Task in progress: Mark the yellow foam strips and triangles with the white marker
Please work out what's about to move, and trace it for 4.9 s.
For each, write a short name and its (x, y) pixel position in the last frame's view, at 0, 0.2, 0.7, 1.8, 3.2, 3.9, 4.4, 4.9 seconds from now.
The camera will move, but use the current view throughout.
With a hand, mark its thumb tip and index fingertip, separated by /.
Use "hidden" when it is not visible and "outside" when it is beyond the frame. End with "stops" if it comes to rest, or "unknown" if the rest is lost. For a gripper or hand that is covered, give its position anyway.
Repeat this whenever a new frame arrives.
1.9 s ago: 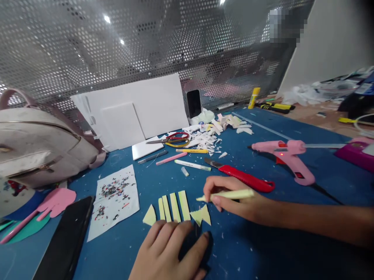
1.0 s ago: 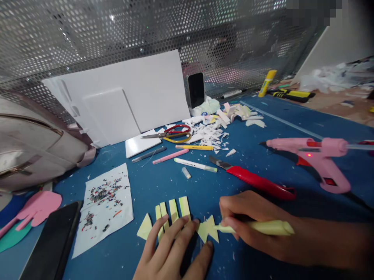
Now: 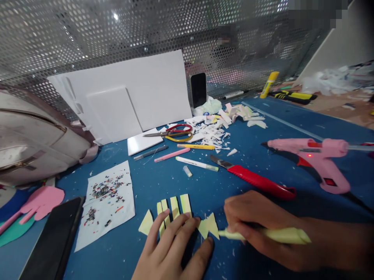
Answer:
pale yellow marker: (267, 236) (266, 236) (260, 224) (258, 221) (255, 223) (267, 242) (263, 228) (262, 222)
notched yellow foam piece: (209, 226) (209, 226) (209, 226) (208, 229) (211, 234) stops
right hand: (231, 220)/(248, 237) (230, 220)/(246, 237) (226, 210)/(246, 228) (228, 209)/(241, 227) (226, 222)/(238, 236) (228, 228)/(242, 244) (230, 219)/(241, 239) (229, 215)/(241, 237)

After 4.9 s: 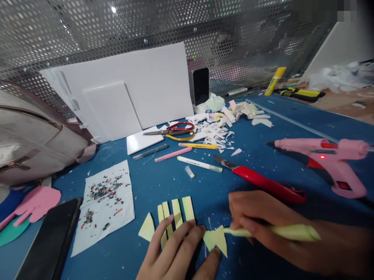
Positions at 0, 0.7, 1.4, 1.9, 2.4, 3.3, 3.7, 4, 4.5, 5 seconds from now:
pale yellow marker: (275, 232) (273, 243) (287, 256) (284, 252) (282, 196) (279, 193) (277, 198) (303, 242) (257, 244) (265, 267)
notched yellow foam piece: (216, 239) (216, 239) (216, 239) (215, 238) (211, 226) (209, 193) stops
wide yellow foam strip: (189, 210) (189, 210) (189, 210) (189, 210) (189, 210) (189, 210) (189, 217) (205, 246) (206, 252) (207, 254)
right hand: (238, 224)/(250, 246) (241, 242)/(243, 250) (246, 248)/(248, 258) (245, 238)/(253, 252) (251, 173)/(241, 183) (252, 177)/(240, 174) (247, 183)/(237, 183) (284, 237)/(250, 241) (233, 242)/(227, 240) (243, 266)/(241, 268)

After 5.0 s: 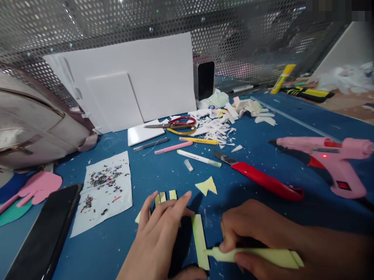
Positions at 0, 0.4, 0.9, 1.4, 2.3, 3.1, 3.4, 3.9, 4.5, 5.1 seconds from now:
pale yellow marker: (256, 256) (249, 234) (248, 231) (261, 262) (257, 250) (253, 233) (249, 230) (258, 250) (265, 246) (258, 230)
wide yellow foam strip: (200, 242) (200, 242) (200, 242) (200, 242) (201, 242) (200, 242) (200, 242) (201, 242) (200, 242) (206, 247)
right hand: (235, 254)/(232, 256) (230, 228)/(233, 239) (229, 222)/(231, 232) (239, 255)/(236, 268) (234, 249)/(231, 256) (230, 232)/(229, 238) (225, 222)/(226, 229) (237, 246)/(235, 253) (237, 237)/(238, 248) (228, 217)/(241, 233)

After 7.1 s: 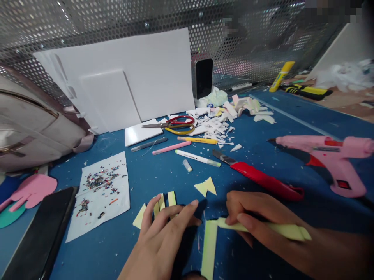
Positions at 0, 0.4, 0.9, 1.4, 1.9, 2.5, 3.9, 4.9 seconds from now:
pale yellow marker: (264, 229) (279, 236) (288, 252) (284, 229) (281, 226) (272, 234) (261, 260) (272, 264)
wide yellow foam strip: (209, 250) (213, 252) (215, 255) (197, 227) (194, 205) stops
medium yellow foam strip: (172, 200) (172, 200) (172, 200) (172, 200) (172, 200) (194, 237) (209, 265) (208, 265)
left hand: (199, 265)/(196, 202) outside/(198, 206) outside/(216, 205) (199, 238)/(193, 182) (192, 230)/(178, 169) (196, 261)/(194, 198) (197, 275)/(193, 212) outside/(196, 214)
right hand: (230, 210)/(250, 235) (251, 214)/(259, 240) (246, 235)/(265, 254) (263, 206)/(259, 232) (258, 199)/(253, 224) (249, 220)/(241, 231) (237, 255)/(229, 263) outside

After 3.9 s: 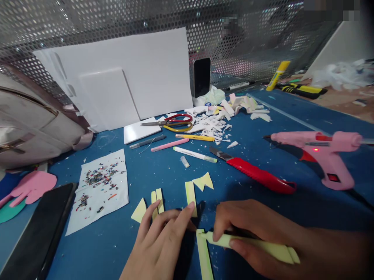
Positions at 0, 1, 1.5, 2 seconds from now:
pale yellow marker: (252, 246) (262, 249) (267, 250) (258, 221)
left hand: (192, 262)/(189, 204) outside/(192, 205) outside/(193, 206) (190, 263)/(199, 211)
right hand: (230, 242)/(223, 250) outside (253, 261)/(229, 246) (236, 216)/(220, 216)

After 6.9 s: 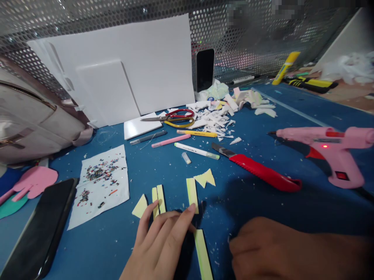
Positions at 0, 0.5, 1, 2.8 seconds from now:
pale yellow marker: hidden hidden outside (235, 279)
medium yellow foam strip: (203, 256) (202, 254) (182, 200) (180, 197)
narrow yellow foam strip: (161, 199) (161, 199) (161, 199) (213, 268)
left hand: (189, 265)/(192, 206) (187, 247)/(190, 203) (170, 208)/(166, 164) outside/(203, 220)

